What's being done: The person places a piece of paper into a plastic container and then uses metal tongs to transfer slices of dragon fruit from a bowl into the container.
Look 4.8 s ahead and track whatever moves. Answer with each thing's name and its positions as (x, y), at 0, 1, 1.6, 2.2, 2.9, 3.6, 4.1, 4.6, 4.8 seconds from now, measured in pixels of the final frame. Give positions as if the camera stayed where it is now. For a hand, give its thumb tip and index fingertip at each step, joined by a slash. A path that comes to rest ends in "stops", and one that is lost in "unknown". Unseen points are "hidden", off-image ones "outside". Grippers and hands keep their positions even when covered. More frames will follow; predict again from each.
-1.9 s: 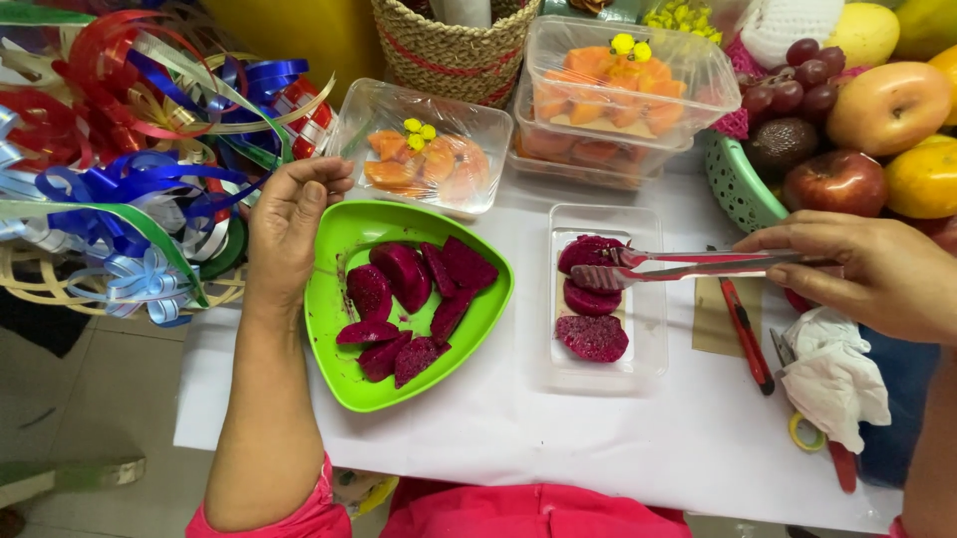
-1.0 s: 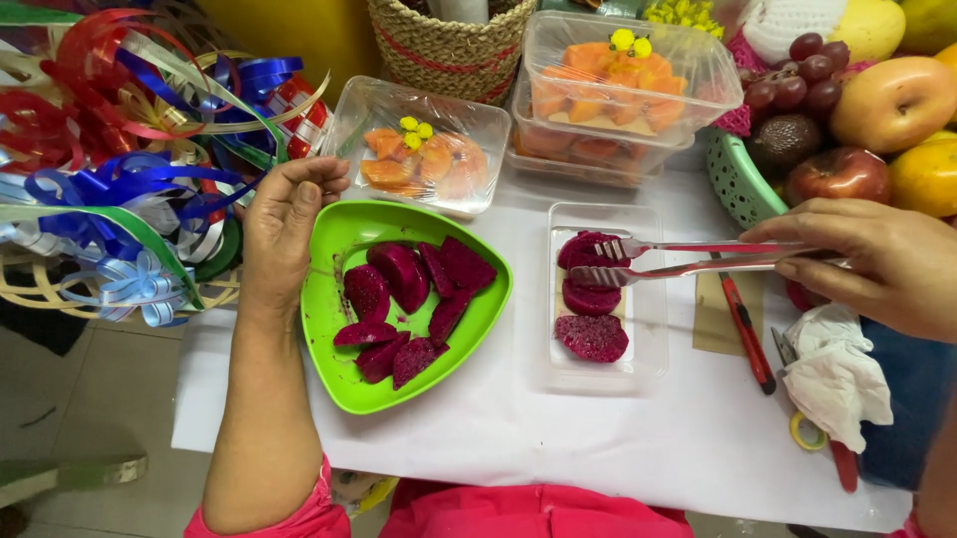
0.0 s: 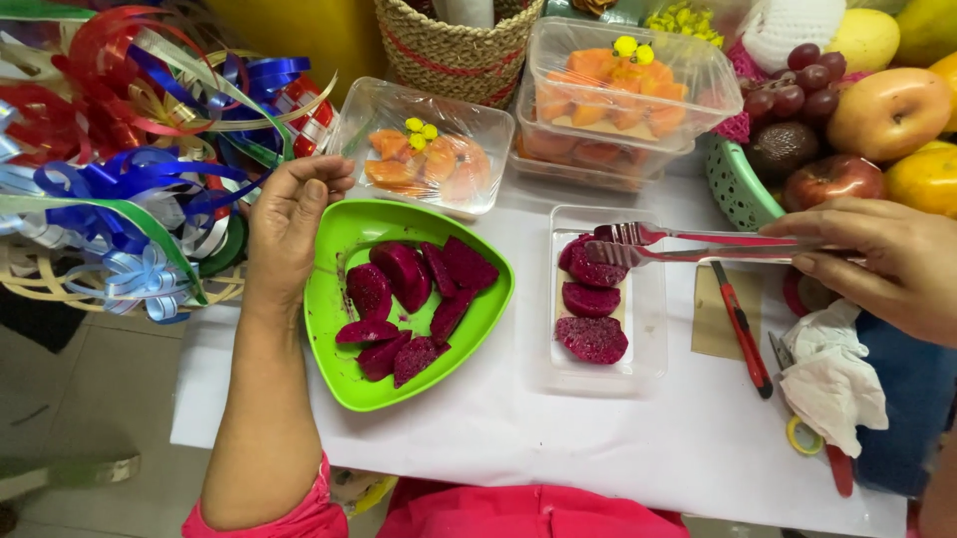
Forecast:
metal tongs: (718, 247) (535, 314) (452, 335) (485, 302) (720, 319) (716, 305) (709, 303) (719, 291) (723, 288)
half-moon dragon fruit slice: (366, 330) (366, 330) (364, 333) (393, 319) (610, 343) (605, 344) (605, 341) (605, 334) (594, 333)
right hand: (801, 259)/(767, 229) (610, 335)/(580, 295) (522, 345)/(492, 316) (547, 296)/(523, 280) (806, 311)/(765, 299) (792, 301)/(744, 277) (786, 294)/(739, 277) (801, 283)/(751, 261) (809, 280)/(757, 257)

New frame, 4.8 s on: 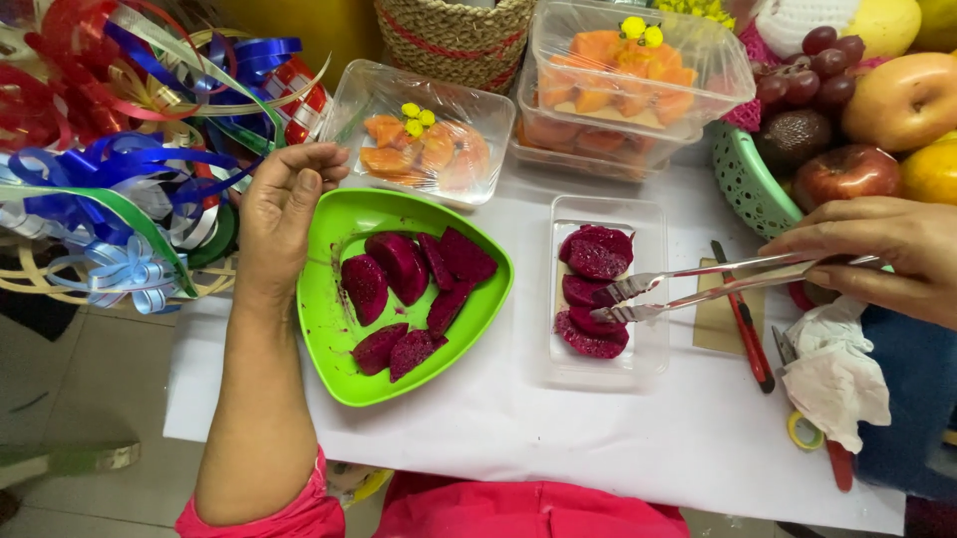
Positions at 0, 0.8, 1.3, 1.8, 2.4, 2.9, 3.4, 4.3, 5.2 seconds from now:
metal tongs: (727, 282) (742, 295) (730, 311) (723, 320) (603, 285) (562, 266) (548, 296) (507, 322) (518, 321)
right hand: (816, 275)/(763, 250) (833, 299)/(784, 268) (817, 319)/(762, 286) (813, 334)/(770, 303) (699, 313)/(663, 270) (660, 296)/(626, 249) (614, 333)/(612, 299) (532, 373)/(520, 320) (535, 371)/(550, 322)

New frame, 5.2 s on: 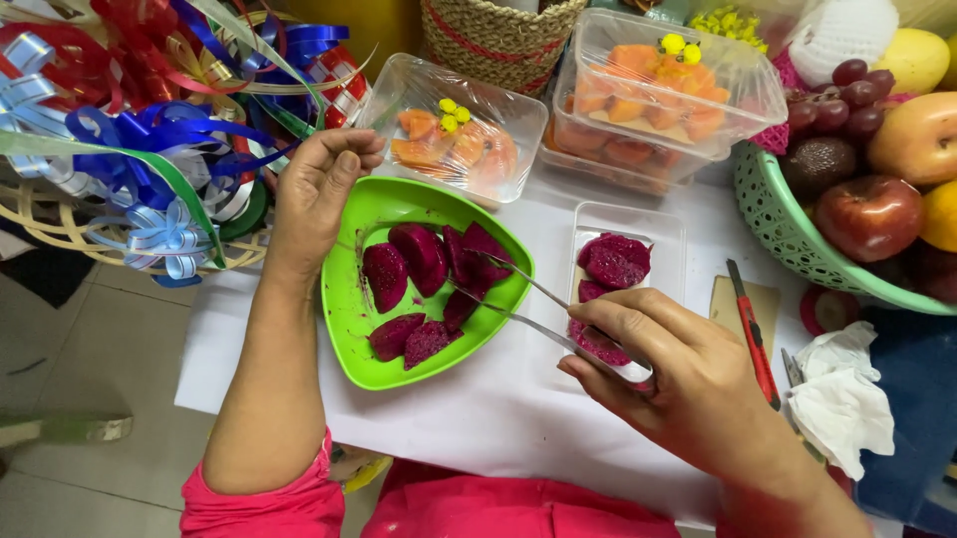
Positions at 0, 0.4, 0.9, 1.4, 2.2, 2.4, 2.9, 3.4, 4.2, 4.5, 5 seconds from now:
metal tongs: (550, 314) (529, 335) (499, 341) (501, 337) (561, 283) (575, 262) (569, 247) (578, 238) stops
thin dragon fruit slice: (456, 254) (454, 255) (453, 256) (453, 254) (420, 302) stops
broad dragon fruit wedge: (487, 251) (487, 251) (487, 251) (487, 250) (493, 254) (480, 249) (475, 254) stops
right hand: (563, 364)/(583, 316) (529, 377)/(552, 343) (494, 397)/(520, 367) (495, 390)/(520, 364) (580, 294)/(593, 279) (609, 260)/(612, 251) (609, 237)/(611, 227) (628, 220)/(627, 215) (633, 214)/(629, 207) stops

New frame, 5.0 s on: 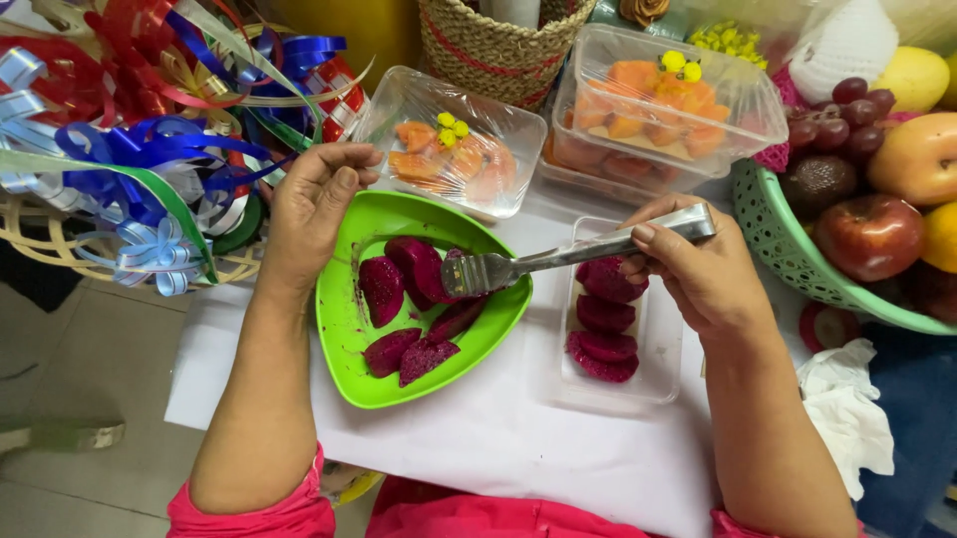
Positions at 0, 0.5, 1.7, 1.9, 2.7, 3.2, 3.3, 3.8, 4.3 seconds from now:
metal tongs: (577, 253) (587, 254) (583, 265) (583, 265) (554, 290) (558, 288) (561, 292) (519, 293) (527, 280)
right hand: (632, 228)/(627, 221) (650, 234)/(641, 230) (645, 252)/(636, 240) (646, 250)/(636, 240) (592, 295)/(593, 274) (601, 290)/(600, 269) (597, 298)/(595, 274) (564, 282)/(562, 269) (580, 259)/(573, 256)

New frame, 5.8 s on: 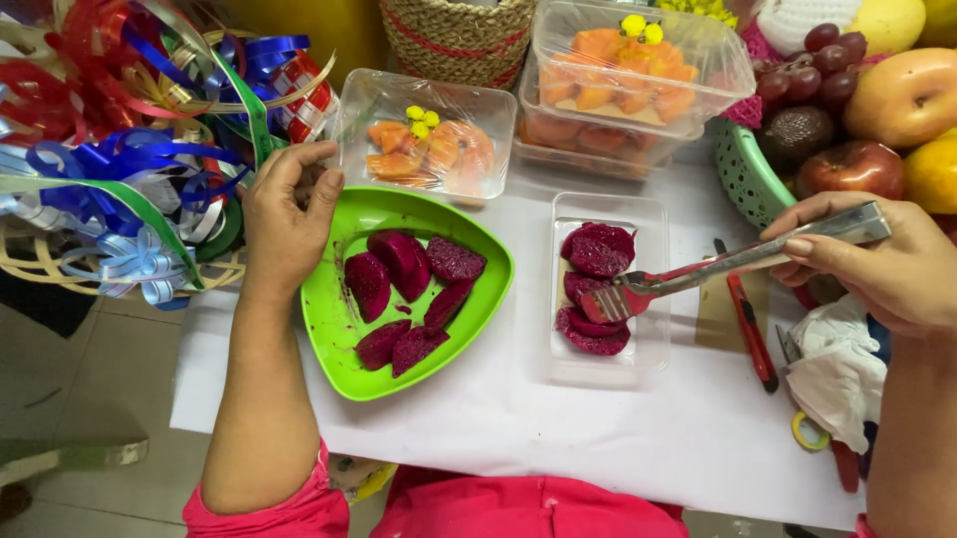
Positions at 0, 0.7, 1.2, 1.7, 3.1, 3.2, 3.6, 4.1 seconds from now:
metal tongs: (733, 263) (744, 258) (739, 266) (748, 267) (710, 285) (710, 291) (707, 319) (797, 320)
thin dragon fruit slice: (592, 293) (589, 295) (588, 297) (589, 296) (575, 282) stops
right hand: (786, 242)/(773, 233) (801, 240)/(785, 226) (796, 247)/(779, 234) (809, 249)/(792, 239) (776, 279)/(763, 269) (774, 287)/(763, 279) (766, 326)/(763, 309) (860, 335)/(853, 319)

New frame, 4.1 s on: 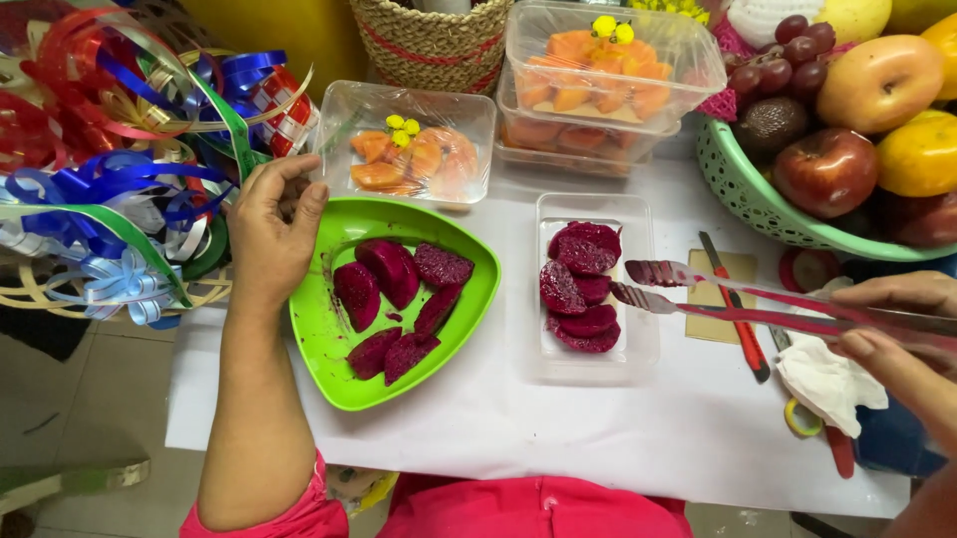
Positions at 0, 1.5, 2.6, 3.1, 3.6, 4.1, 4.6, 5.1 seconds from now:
metal tongs: (785, 308) (733, 324) (736, 359) (695, 356) (700, 344) (789, 330) (725, 329) (791, 319)
right hand: (847, 319)/(839, 304) (741, 335)/(757, 310) (773, 420)/(754, 366) (721, 407)/(709, 368) (721, 381)/(725, 347) (829, 376)/(834, 320) (741, 364)/(748, 331) (815, 354)/(824, 303)

